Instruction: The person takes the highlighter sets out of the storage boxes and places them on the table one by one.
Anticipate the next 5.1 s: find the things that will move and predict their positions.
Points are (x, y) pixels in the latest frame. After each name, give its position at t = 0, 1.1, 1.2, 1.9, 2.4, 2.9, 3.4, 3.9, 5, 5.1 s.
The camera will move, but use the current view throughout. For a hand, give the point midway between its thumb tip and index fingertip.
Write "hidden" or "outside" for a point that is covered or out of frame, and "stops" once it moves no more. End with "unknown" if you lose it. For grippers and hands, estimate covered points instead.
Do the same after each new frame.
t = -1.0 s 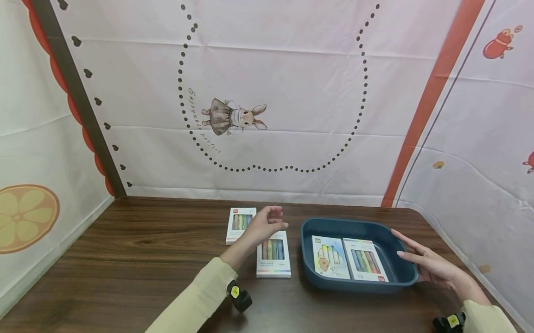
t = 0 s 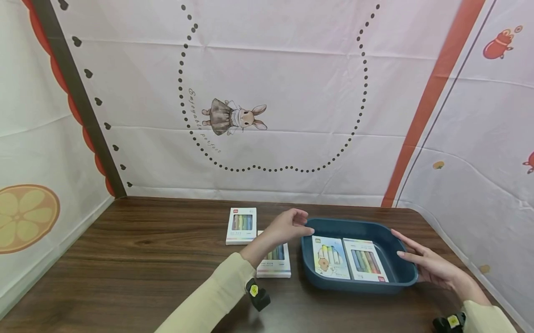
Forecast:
highlighter box with cartoon animal print: (330, 258) (330, 258) (330, 258) (330, 258) (330, 258) (334, 259) (336, 260) (344, 260) (346, 255) (347, 255)
left hand: (308, 224) (321, 238) (322, 240) (326, 248) (328, 252) (325, 260) (328, 262) (335, 263) (339, 246) (340, 246)

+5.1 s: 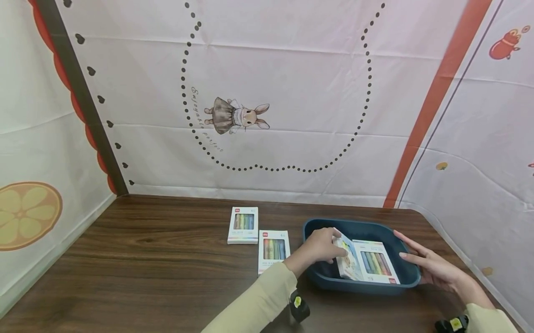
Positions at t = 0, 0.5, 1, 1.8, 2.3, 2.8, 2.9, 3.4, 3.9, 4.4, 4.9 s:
highlighter box with cartoon animal print: (349, 255) (349, 254) (349, 253) (346, 249) (334, 242) (319, 236) (316, 235) (296, 230) (277, 229) (255, 222) (232, 220)
left hand: (342, 247) (346, 250) (345, 251) (339, 242) (325, 234) (307, 229) (304, 228) (283, 224) (264, 224) (241, 220) (217, 218)

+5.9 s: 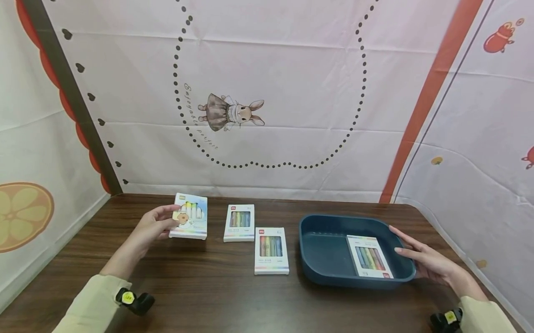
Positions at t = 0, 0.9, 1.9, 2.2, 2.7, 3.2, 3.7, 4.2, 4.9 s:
highlighter box with cartoon animal print: (189, 216) (179, 218) (175, 220) (175, 221) stops
left hand: (175, 215) (165, 218) (161, 220) (161, 222) (161, 223) (160, 222) (169, 215) (186, 211) (213, 209)

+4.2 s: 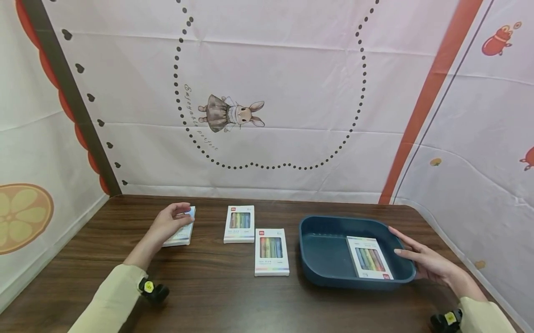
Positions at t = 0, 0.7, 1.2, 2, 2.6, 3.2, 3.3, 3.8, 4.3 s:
left hand: (186, 212) (213, 210) (230, 210) (254, 212) (269, 213) (285, 214) (287, 215) (301, 219) (316, 223)

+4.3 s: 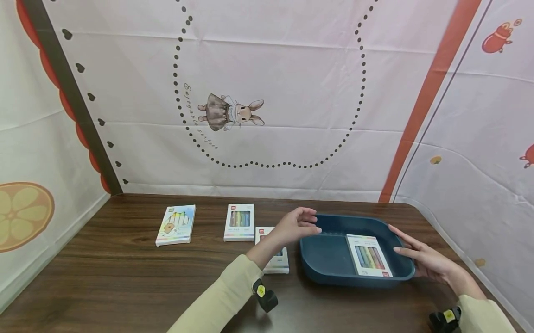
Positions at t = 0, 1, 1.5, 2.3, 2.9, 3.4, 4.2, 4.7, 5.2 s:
left hand: (315, 222) (339, 230) (347, 238) (354, 245) (359, 256) unknown

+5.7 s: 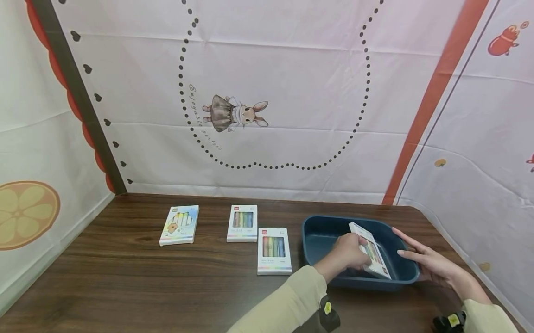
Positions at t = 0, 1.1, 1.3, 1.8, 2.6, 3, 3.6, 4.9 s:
white highlighter box with window: (370, 251) (357, 237) (353, 235) (340, 230) (318, 227) (302, 224) (281, 225) (239, 228)
left hand: (368, 257) (345, 241) (341, 239) (327, 235) (304, 233) (287, 231) (266, 231) (222, 234)

